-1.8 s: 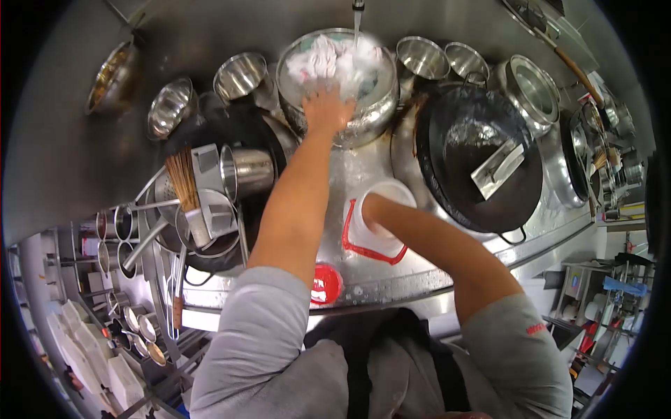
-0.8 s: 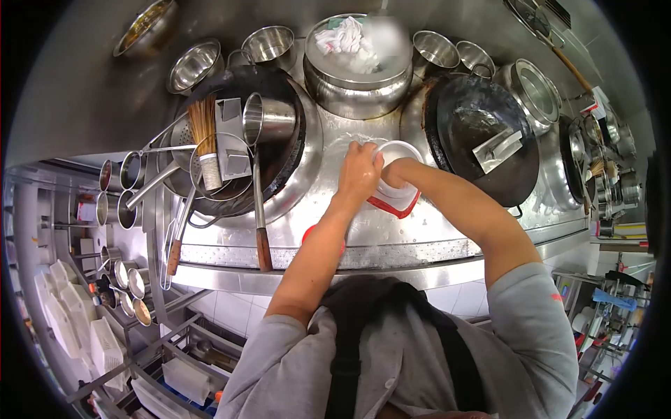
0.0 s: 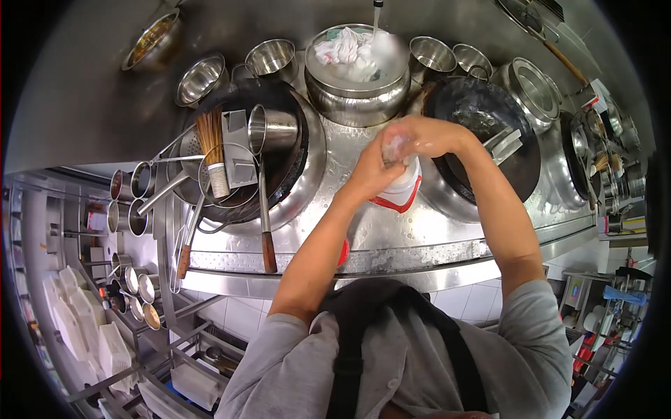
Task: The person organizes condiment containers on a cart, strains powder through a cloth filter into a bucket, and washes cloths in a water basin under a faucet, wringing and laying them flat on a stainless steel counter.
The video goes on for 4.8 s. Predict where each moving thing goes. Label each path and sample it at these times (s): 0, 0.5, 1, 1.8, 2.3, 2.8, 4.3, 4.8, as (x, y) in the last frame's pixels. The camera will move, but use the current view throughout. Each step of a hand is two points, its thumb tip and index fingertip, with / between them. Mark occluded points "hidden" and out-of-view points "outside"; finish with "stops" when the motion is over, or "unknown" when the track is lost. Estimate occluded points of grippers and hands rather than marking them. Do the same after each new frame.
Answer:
red plastic lid: (343, 251) (343, 251) (343, 251) (343, 251) (343, 251) (343, 251) (343, 251) (328, 253)
pink cloth: (396, 141) (407, 138) (398, 135) (403, 141) (383, 87) (362, 49) (374, 62) (374, 62)
left hand: (394, 157)/(396, 134) (415, 150)/(410, 132) (411, 136)/(396, 137) (418, 146)/(402, 137) (397, 82)/(390, 88) (351, 55)/(345, 37) (356, 104)/(346, 86) (348, 266)/(328, 229)
right hand: (401, 153)/(389, 143) (412, 125)/(398, 133) (407, 130)/(394, 130) (414, 129)/(401, 133) (403, 80)/(395, 95) (360, 59)/(363, 46) (378, 94)/(380, 76) (418, 174)/(422, 156)

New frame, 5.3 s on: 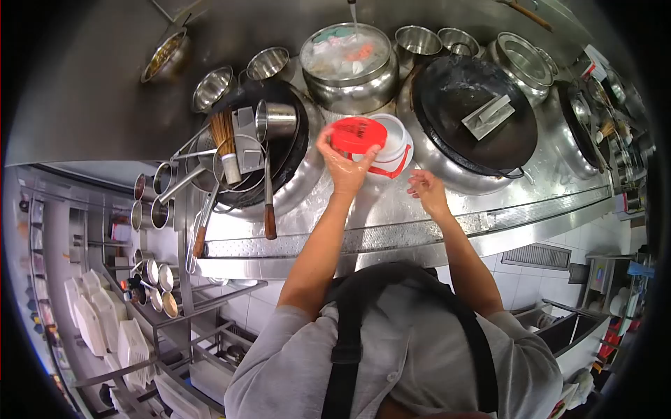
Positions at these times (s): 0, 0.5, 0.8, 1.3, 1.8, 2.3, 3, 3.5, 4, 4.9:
white plastic jar with red handle: (388, 145) (386, 156) (392, 162) (372, 95) (353, 36) (352, 26) (393, 169) (411, 221) (562, 302) (553, 296)
red plastic lid: (356, 135) (388, 134) (392, 145) (373, 122) (355, 48) (346, 36) (389, 168) (423, 217) (568, 306) (553, 299)
left hand: (378, 149)/(336, 129) (400, 155)/(406, 126) (395, 142)/(386, 112) (331, 121)/(367, 108) (324, 50)/(344, 39) (326, 47)/(342, 44) (359, 162)/(332, 136) (389, 204)/(413, 199) (445, 148)/(453, 162) (580, 191)/(581, 184)
right hand: (415, 183)/(412, 173) (398, 169)/(402, 169) (408, 157)/(407, 156) (398, 96)/(398, 93) (372, 35)/(371, 32) (349, 22)/(353, 22) (362, 146)/(363, 149) (458, 204)/(445, 210) (575, 290)/(567, 289) (556, 298)/(555, 300)

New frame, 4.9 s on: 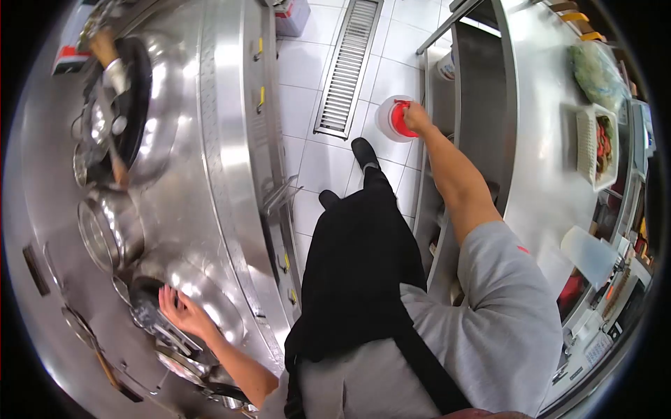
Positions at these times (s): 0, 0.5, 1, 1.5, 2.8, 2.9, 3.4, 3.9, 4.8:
white plastic jar with red handle: (397, 118) (442, 88) (446, 90) hidden hidden hidden hidden hidden hidden
red plastic lid: (404, 118) (449, 89) (454, 89) hidden hidden hidden hidden hidden hidden
left hand: (178, 293)/(167, 287) (204, 296)/(196, 289) (201, 313)/(184, 308) (279, 392)/(270, 398) (202, 392)/(201, 389) (194, 383)/(191, 382) (189, 366)/(189, 363) (173, 377)/(169, 370) (169, 376)/(169, 373)
right hand: (404, 108)/(409, 105) (437, 99)/(448, 95) (407, 140)/(411, 141) (348, 194)/(347, 191) (182, 373)/(180, 373) (185, 370)/(182, 371) (179, 362)/(177, 363) (176, 385)/(177, 380) (167, 371)/(167, 368)

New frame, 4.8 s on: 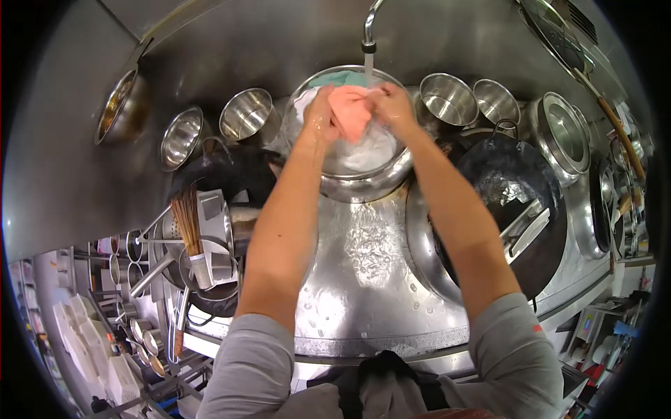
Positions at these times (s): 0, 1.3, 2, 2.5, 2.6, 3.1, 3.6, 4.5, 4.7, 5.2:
pink cloth: (350, 110) (358, 118) hidden hidden hidden (277, 95) (348, 125) (326, 110) (338, 107) (341, 133)
beige cloth: hidden hidden (309, 145) (309, 145) (309, 145) (312, 147) (324, 134) (351, 105) (354, 87) (358, 110)
left hand: (337, 86)/(343, 91) (365, 95)/(371, 90) (363, 77)/(366, 73) (347, 65)/(357, 70) (353, 70)/(371, 76) (268, 88)/(271, 82) (345, 86)/(360, 90) (335, 82)/(337, 79) (323, 70)/(335, 75) (345, 103)/(348, 105)
right hand: (368, 97)/(370, 98) (362, 73)/(365, 81) (365, 72)/(356, 76) (362, 70)/(353, 73) (364, 69)/(358, 75) (312, 138)/(312, 135) (334, 86)/(340, 95) (355, 109)/(356, 107) (361, 80)/(356, 80) (358, 95)/(361, 94)

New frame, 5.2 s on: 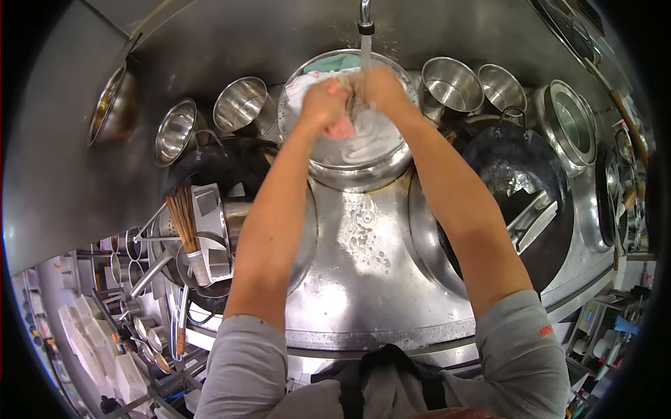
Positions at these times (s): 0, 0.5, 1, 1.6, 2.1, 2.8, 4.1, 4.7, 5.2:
pink cloth: (339, 120) (329, 109) (339, 94) (362, 59) (373, 100) (362, 82) (357, 46) (363, 73) (370, 102)
beige cloth: (356, 96) (368, 93) (370, 93) (357, 78) (396, 113) (372, 104) hidden hidden hidden
left hand: (342, 89)/(346, 90) (332, 77)/(334, 85) (339, 49)/(333, 35) (351, 46)/(363, 47) (357, 99)/(372, 70) (353, 73)/(357, 62) (352, 48)/(356, 42) (370, 45)/(375, 40) (355, 93)/(370, 71)
right hand: (356, 80)/(359, 79) (374, 74)/(368, 67) (356, 60)/(353, 60) (367, 75)/(355, 79) (363, 95)/(350, 95) (359, 75)/(357, 71) (361, 38)/(354, 42) (364, 36)/(358, 37) (354, 107)/(357, 108)

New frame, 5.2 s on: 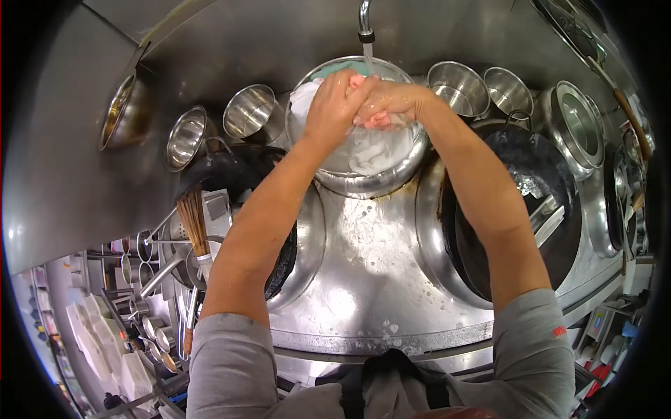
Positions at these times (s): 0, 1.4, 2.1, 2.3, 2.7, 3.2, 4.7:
pink cloth: (372, 110) (368, 87) (393, 294) (394, 328) (425, 347) hidden outside
left hand: (358, 101)/(372, 79) (351, 123)/(345, 87) (376, 296)/(372, 290) (394, 323)/(391, 310) (413, 368)/(443, 360) (406, 355)/(402, 350) outside
right hand: (357, 115)/(360, 116) (374, 83)/(367, 80) (384, 302)/(386, 296) (405, 324)/(395, 308) (424, 354)/(427, 351) (413, 352)/(415, 345) unknown

